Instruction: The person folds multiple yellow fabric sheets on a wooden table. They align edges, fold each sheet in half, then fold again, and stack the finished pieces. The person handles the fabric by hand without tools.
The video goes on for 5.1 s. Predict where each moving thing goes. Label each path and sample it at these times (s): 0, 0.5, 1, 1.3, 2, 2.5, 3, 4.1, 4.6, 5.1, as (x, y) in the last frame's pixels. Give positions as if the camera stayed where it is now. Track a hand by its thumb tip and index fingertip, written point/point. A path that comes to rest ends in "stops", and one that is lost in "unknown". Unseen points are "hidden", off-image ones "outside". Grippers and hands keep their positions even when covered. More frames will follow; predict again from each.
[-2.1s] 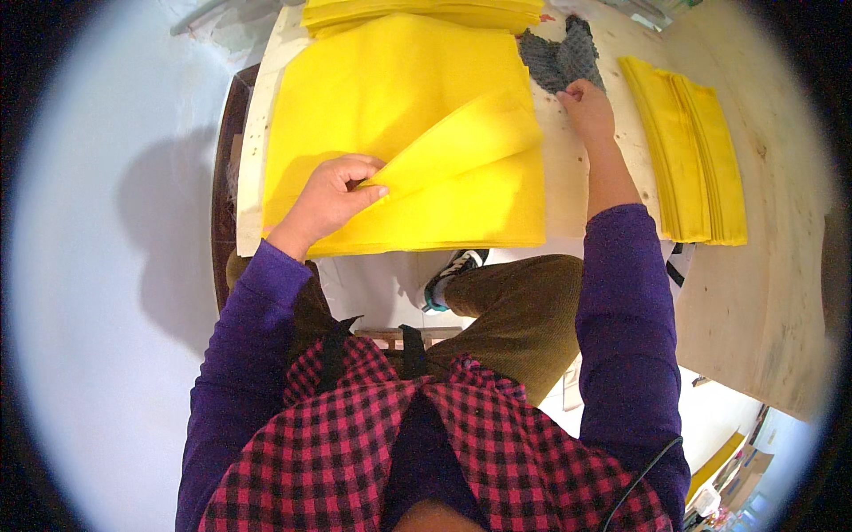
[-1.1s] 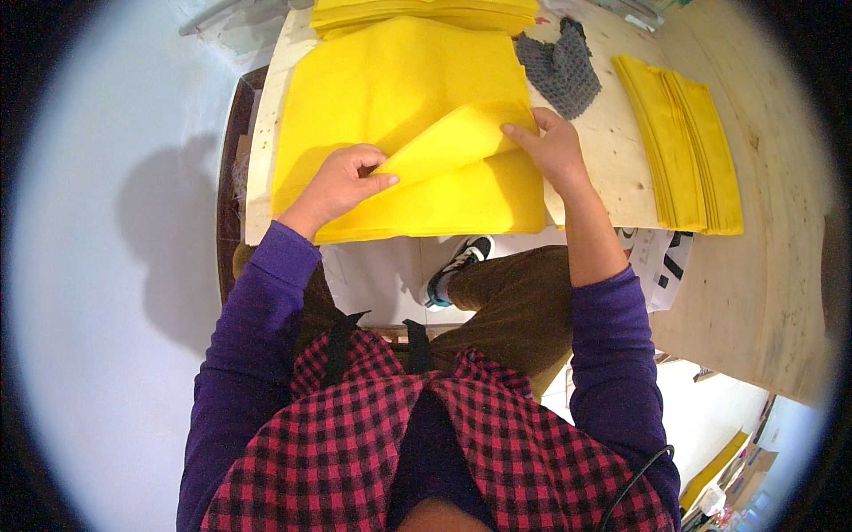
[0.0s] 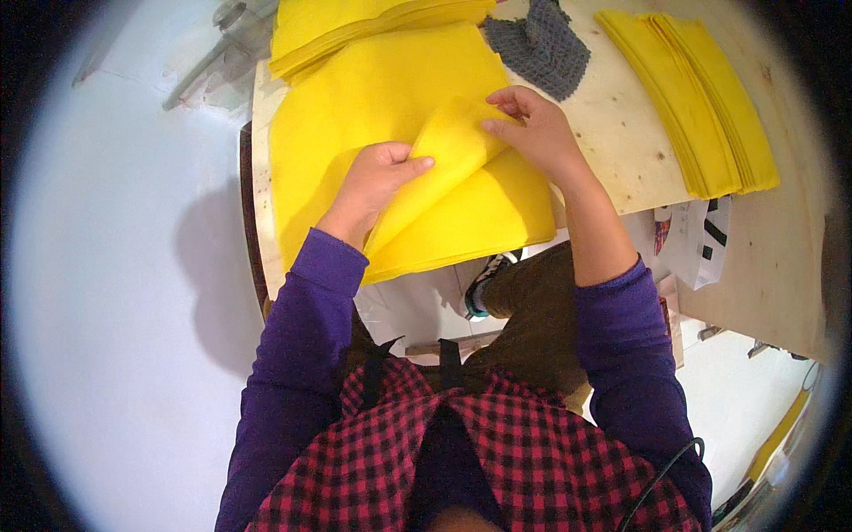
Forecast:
left hand: (432, 161)/(437, 165) (433, 162)/(439, 163) (417, 145)/(430, 156) (417, 147)/(431, 156) (408, 147)/(424, 151) (411, 152)/(425, 157) (423, 162)/(429, 162) (425, 150)/(438, 159) (430, 150)/(439, 158) (441, 159)/(451, 164)
right hand: (486, 124)/(492, 103) (487, 126)/(492, 107) (483, 125)/(492, 120) (489, 120)/(492, 114) (487, 116)/(490, 110) (486, 117)/(490, 111) (485, 117)/(486, 111) (452, 142)/(444, 135) (523, 152)/(524, 112) (503, 159)/(491, 112)

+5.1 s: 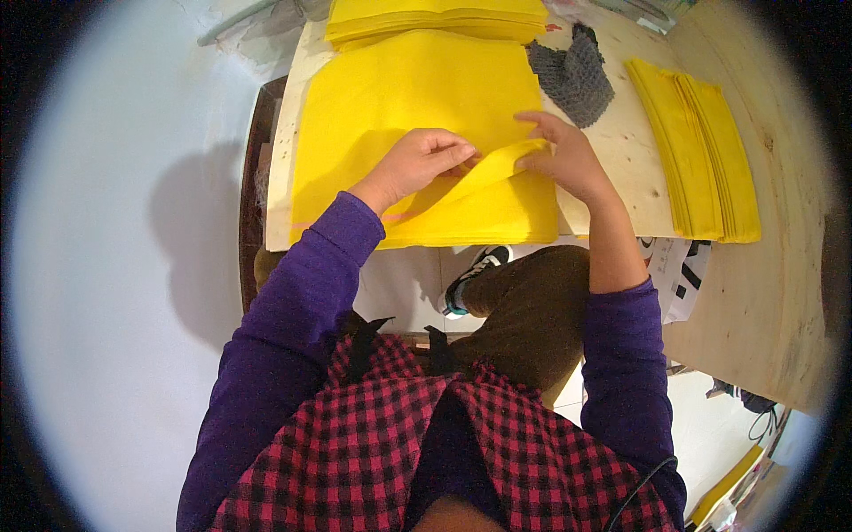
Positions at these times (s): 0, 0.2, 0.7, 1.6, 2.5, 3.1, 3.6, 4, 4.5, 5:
bunch of yellow fabric sheets: (426, 113) (427, 117) (415, 129) (408, 119) (409, 117) (412, 52) outside (415, 152) stops
left hand: (471, 149)/(476, 158) (459, 159)/(468, 156) (332, 222)/(333, 169) (303, 168)/(309, 156) (284, 153)/(299, 148) (276, 58)/(285, 64) (219, 73)/(226, 63) (293, 193)/(304, 192) (297, 181)/(309, 183) (309, 190)/(305, 171)
right hand: (522, 165)/(520, 122) (531, 175)/(525, 159) (534, 163)/(538, 156) (550, 149)/(551, 139) (569, 127)/(563, 122) (574, 33)/(579, 35) (667, 47)/(662, 46) (566, 172)/(562, 169) (558, 166)/(558, 168) (566, 169)/(565, 159)

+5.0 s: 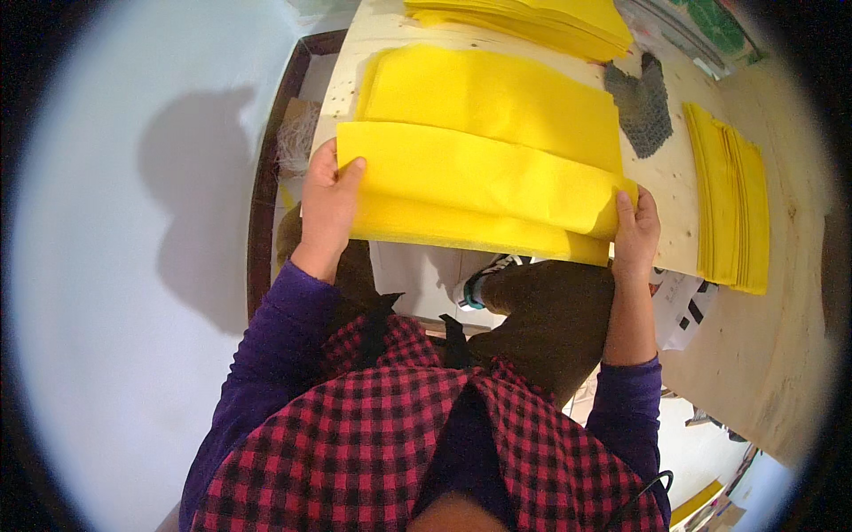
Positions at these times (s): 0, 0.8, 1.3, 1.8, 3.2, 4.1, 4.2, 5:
left hand: (362, 159)/(359, 137) (361, 153)/(357, 136) (362, 153)/(361, 135) (363, 150)/(362, 135) (532, 234)/(530, 182) unknown
right hand: (621, 193)/(620, 183) (607, 189)/(616, 175) (607, 196)/(617, 183) (478, 184)/(500, 139) (533, 207)/(574, 177) (451, 191)/(489, 148) (514, 199)/(555, 167) (549, 204)/(590, 177)

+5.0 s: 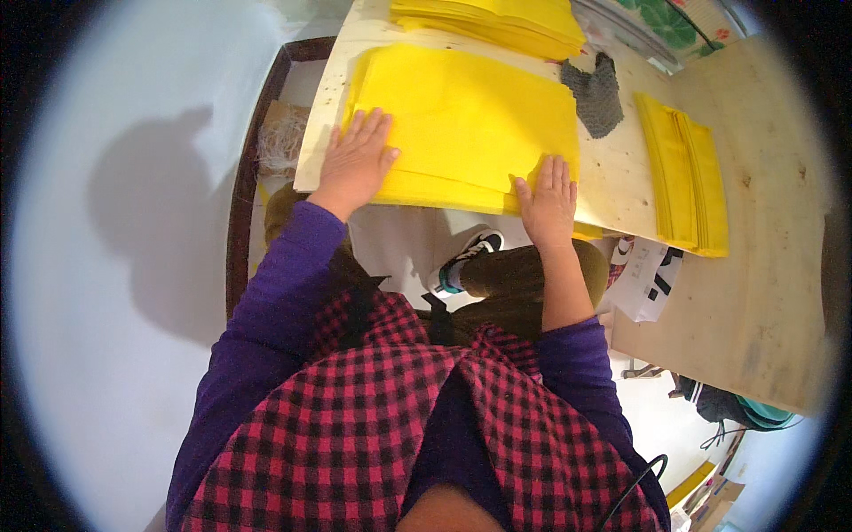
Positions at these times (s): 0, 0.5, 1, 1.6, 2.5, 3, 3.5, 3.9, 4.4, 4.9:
bunch of yellow fabric sheets: (463, 122) (462, 122) (469, 124) (460, 123) (458, 131) (458, 136) (459, 138) (461, 139) (464, 139) (469, 141)
left hand: (392, 150)/(383, 117) (352, 169)/(352, 162) (353, 134)/(351, 133) (344, 150)/(343, 146) (364, 77)/(367, 78) (379, 67)/(383, 56) (370, 75)/(372, 60) (371, 84)/(370, 72) (356, 90)/(366, 78) (357, 100)/(371, 90)
right hand: (518, 180)/(552, 157) (529, 201)/(514, 196) (572, 207)/(551, 207) (581, 177)/(570, 180) (569, 134)/(568, 135) (559, 105)/(553, 102) (563, 114)/(562, 105) (564, 113)/(560, 101) (571, 124)/(575, 124) (578, 138)/(577, 136)

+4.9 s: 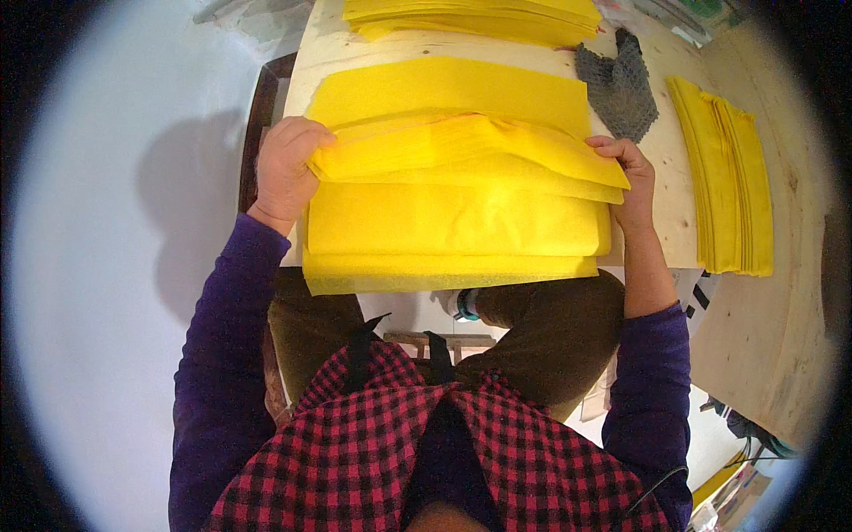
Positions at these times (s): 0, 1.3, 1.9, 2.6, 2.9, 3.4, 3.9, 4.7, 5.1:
left hand: (318, 150)/(328, 138) (316, 130)/(330, 116) (320, 150)/(317, 143) (373, 124)/(380, 96) (472, 162)/(463, 125) (452, 175)/(451, 138) (446, 171)/(448, 134) (426, 173)/(427, 137) (423, 170)/(423, 135)
right hand: (601, 152)/(599, 151) (597, 155)/(598, 151) (592, 180)/(598, 177) (590, 181)/(596, 178) (585, 189)/(595, 185) (606, 188)/(600, 183) (597, 177)/(600, 163) (626, 174)/(619, 161) (439, 165)/(464, 126)

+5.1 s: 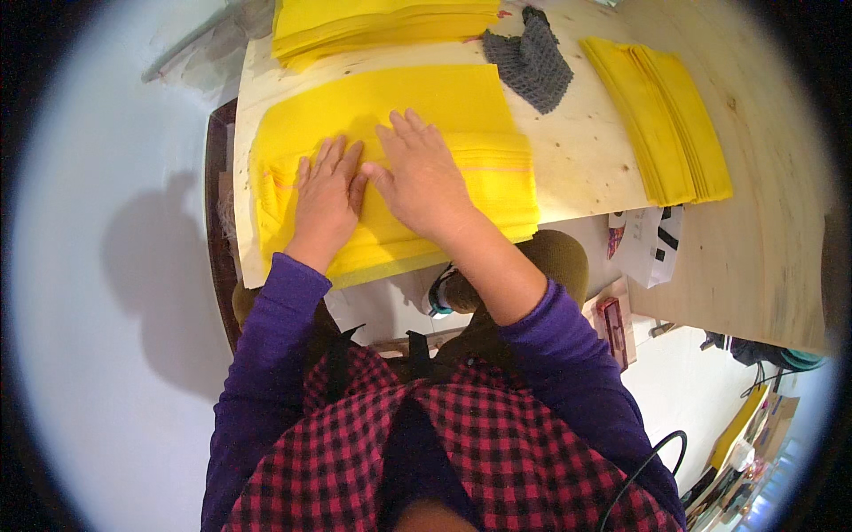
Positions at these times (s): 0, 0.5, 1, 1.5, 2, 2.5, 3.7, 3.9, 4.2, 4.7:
bunch of yellow fabric sheets: (397, 173) (392, 175) (397, 175) (395, 172) (396, 173) (386, 176) (374, 174) stops
left hand: (362, 176)/(356, 145) (358, 176)/(354, 143) (357, 176)/(353, 143) (357, 176)/(353, 143) (357, 176)/(351, 144) (361, 177)/(357, 146) (321, 185)/(285, 161) stops
right hand: (370, 166)/(387, 128) (512, 157)/(524, 144) (517, 142)/(522, 155) (514, 130)/(518, 142) (541, 119)/(526, 109) (517, 117)/(519, 89) (473, 156)/(513, 116) (347, 165)/(380, 105) (324, 177)/(356, 128) unknown

